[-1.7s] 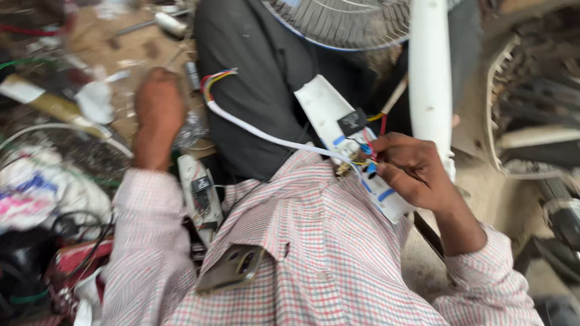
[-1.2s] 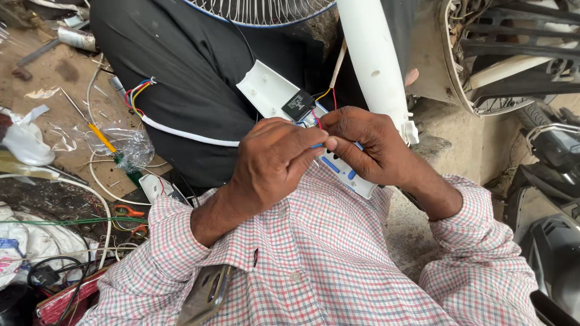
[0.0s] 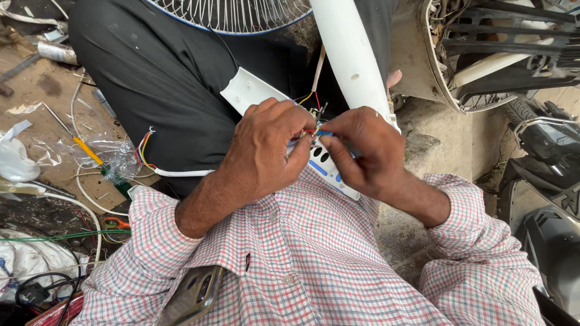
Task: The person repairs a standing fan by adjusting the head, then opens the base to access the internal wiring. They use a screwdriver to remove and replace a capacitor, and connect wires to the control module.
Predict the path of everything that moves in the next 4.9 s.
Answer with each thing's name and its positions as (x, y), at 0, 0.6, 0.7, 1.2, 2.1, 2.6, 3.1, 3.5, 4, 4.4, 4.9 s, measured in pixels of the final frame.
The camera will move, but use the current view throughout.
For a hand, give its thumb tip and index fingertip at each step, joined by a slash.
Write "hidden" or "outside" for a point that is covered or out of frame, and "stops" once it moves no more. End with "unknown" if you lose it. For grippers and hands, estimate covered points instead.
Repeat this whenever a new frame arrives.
white control panel cover with blue markings: (292, 134) (307, 145) (306, 143) (301, 135) (296, 132) (295, 130) (295, 130) (293, 130) (291, 128) (294, 129) (298, 131)
switch module with black capacitor and wires: (310, 127) (321, 118) (321, 118) (326, 137) (336, 137) (333, 134) (332, 129) (331, 133) (323, 128) (324, 125) (322, 132)
white cable with coloured wire ends: (204, 173) (220, 152) (221, 150) (213, 157) (224, 160) (223, 165) (221, 162) (221, 160) (213, 161) (213, 160) (201, 166)
left hand: (307, 142)/(305, 125) (326, 129)/(323, 120) (328, 129)/(325, 121) (330, 140)/(328, 132) (334, 137)/(333, 135) (331, 139)/(331, 136) (329, 135)/(334, 124) (328, 131)/(323, 127) (311, 128)/(306, 124) (316, 127)/(318, 116) (327, 139)/(324, 130)
right hand: (321, 140)/(326, 125) (355, 117)/(344, 124) (354, 118)/(344, 123) (353, 141)/(348, 133) (344, 146)/(344, 139) (343, 144)/(343, 138) (345, 135)/(349, 127) (341, 135)/(345, 125) (335, 140)/(341, 123) (344, 130)/(334, 128) (345, 127)/(339, 122)

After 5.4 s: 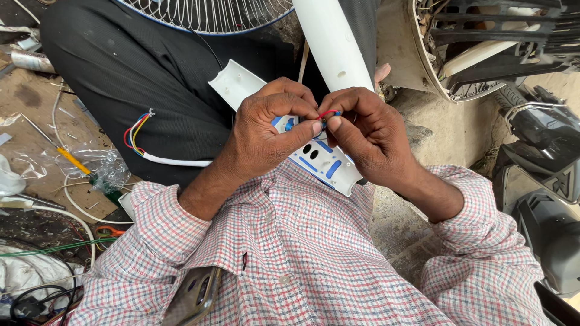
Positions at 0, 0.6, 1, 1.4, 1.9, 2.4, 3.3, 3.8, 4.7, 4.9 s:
white control panel cover with blue markings: (288, 132) (291, 132) (278, 103) (270, 88) stops
switch module with black capacitor and wires: (313, 125) (310, 119) (309, 138) (301, 137) (306, 147) (300, 136) (299, 145) (299, 137) (306, 145) (308, 150)
white cable with coloured wire ends: (201, 164) (199, 170) (198, 178) (197, 174) (182, 174) (223, 171) (204, 163) stops
small piece of blue tape: (335, 113) (326, 103) (321, 124) (316, 119) (304, 129) (260, 97) hidden hidden hidden hidden
small piece of blue tape: hidden hidden hidden hidden hidden hidden (295, 165) (289, 150) (307, 154) (307, 158)
left hand: (317, 127)/(314, 120) (312, 104)/(304, 104) (306, 111)/(311, 108) (299, 113)/(305, 108) (303, 140)/(313, 132) (244, 91)/(252, 86) (308, 140)/(308, 133) (297, 127)/(298, 123) (301, 153)/(308, 141) (302, 154)/(305, 149)
right hand: (335, 122)/(328, 117) (330, 116)/(329, 102) (322, 141)/(317, 133) (309, 139)/(310, 127) (311, 142)/(312, 134) (321, 148)/(324, 143) (330, 130)/(329, 125) (329, 138)/(327, 136) (333, 148)/(329, 148) (336, 147)/(334, 149)

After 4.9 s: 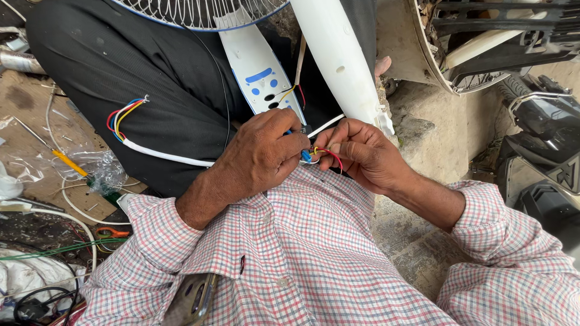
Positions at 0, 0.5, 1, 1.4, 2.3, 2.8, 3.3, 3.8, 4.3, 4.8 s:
switch module with black capacitor and wires: (306, 148) (303, 143) (293, 141) (292, 130) (291, 128) (291, 130) (291, 127) (304, 107) (318, 91) (316, 92)
white cable with coloured wire ends: (198, 163) (198, 165) (196, 164) (191, 166) (186, 168) (184, 169) (180, 170) (169, 175) stops
white plastic housing with switch and capacitor: (126, 205) (126, 205) (126, 205) (126, 205) (126, 205) (126, 205) (126, 205) (126, 205) (126, 205) (135, 255)
small piece of blue tape: (305, 156) (298, 149) (288, 144) (284, 138) (275, 126) (272, 128) (251, 117) (191, 140) (140, 159) (97, 175)
black cable with red tape: hidden hidden hidden hidden hidden hidden hidden (178, 266) (178, 266) (193, 251)
left hand: (301, 152)/(303, 147) (296, 146)/(300, 143) (307, 146)/(301, 134) (295, 145)/(291, 133) (289, 146)/(292, 125) (284, 144)/(291, 127) (263, 120)/(269, 111) (54, 209)/(55, 197) (94, 189)/(87, 174) (156, 210)/(151, 208)
right hand: (335, 145)/(333, 147) (317, 150)/(310, 139) (311, 144)/(312, 139) (318, 141)/(323, 138) (295, 148)/(295, 129) (305, 138)/(298, 126) (323, 143)/(311, 130) (326, 118)/(326, 109) (358, 92)/(355, 84) (351, 90)/(347, 84)

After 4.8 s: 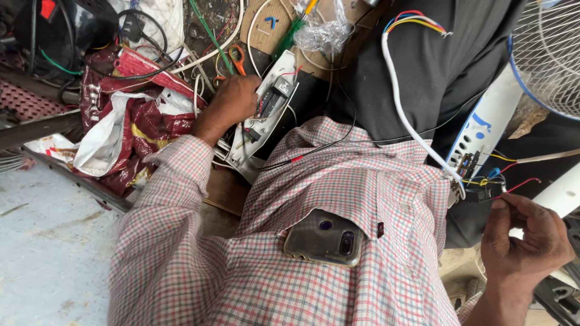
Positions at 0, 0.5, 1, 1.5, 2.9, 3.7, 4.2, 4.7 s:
switch module with black capacitor and wires: (476, 178) (478, 166) (484, 150) (484, 156) stops
white plastic housing with switch and capacitor: (266, 110) (266, 68) outside (417, 19) (431, 37) (429, 163) (424, 175) (450, 162)
long beige cable: (258, 113) (276, 52) outside outside (399, 15) (354, 80) (404, 78) outside
black cable with red tape: (296, 159) (353, 76) outside outside outside hidden hidden outside
left hand: (260, 91)/(259, 85) (239, 47)/(237, 42) outside outside outside outside (396, 104)/(397, 89) (333, 25)/outside
right hand: (502, 208)/(506, 202) (505, 207)/(510, 202) (477, 173)/(488, 165) (379, 107)/(405, 60) (382, 114)/(408, 63) (439, 213)/(441, 162) (436, 225)/(437, 177) (447, 230)/(463, 180)

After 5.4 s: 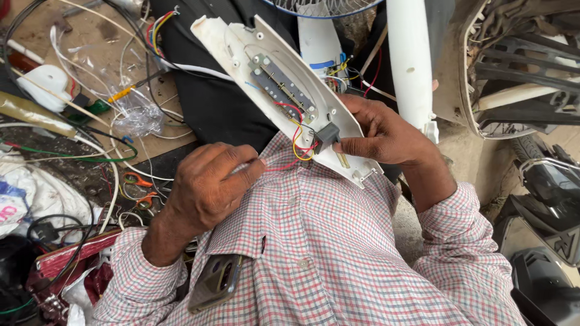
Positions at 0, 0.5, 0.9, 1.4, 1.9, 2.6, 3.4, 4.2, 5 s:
switch module with black capacitor and wires: (343, 80) (343, 80) (343, 80) (343, 80) (343, 80) (339, 94) (336, 114) (340, 116) (332, 115)
white plastic housing with switch and capacitor: (286, 98) (232, 135) (224, 141) (207, 127) (227, 121) (226, 115) stops
left hand: (254, 175)/(260, 164) (154, 107)/(102, 81) (135, 126)/(136, 116) (119, 111)/(116, 97) (157, 95)/(145, 71) (268, 99)/(262, 75) (316, 116)/(330, 111) (320, 91)/(327, 84) (338, 87)/(334, 86)
right hand: (339, 151)/(320, 102) (294, 160)/(260, 121) (339, 139)/(329, 101) (359, 107)/(363, 88) (361, 98)/(370, 84) (367, 124)/(365, 116) (370, 156)/(363, 141) (354, 200)/(341, 181) (359, 96)/(366, 85)

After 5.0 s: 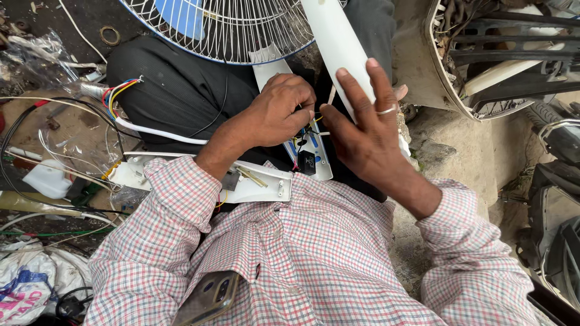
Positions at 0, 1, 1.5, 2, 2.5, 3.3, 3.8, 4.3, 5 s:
switch module with black capacitor and wires: (304, 143) (299, 136) (300, 138) (279, 129) stops
white plastic housing with switch and capacitor: (204, 177) (204, 177) (204, 177) (204, 177) (204, 177) (203, 155) (211, 160) (211, 160) (202, 149)
left hand: (307, 113)/(304, 112) (280, 91)/(282, 92) (307, 120)/(308, 97) (257, 110)/(248, 84) (100, 106)/(77, 91) (125, 157)/(116, 150) outside (101, 22)/(74, 4) outside
right hand: (326, 120)/(328, 110) (341, 113)/(345, 111) (336, 114)/(338, 111) (335, 126)/(342, 106) (361, 125)/(373, 93) (295, 157)/(290, 139) (332, 109)/(331, 86) (346, 112)/(348, 100) (294, 144)/(283, 125)

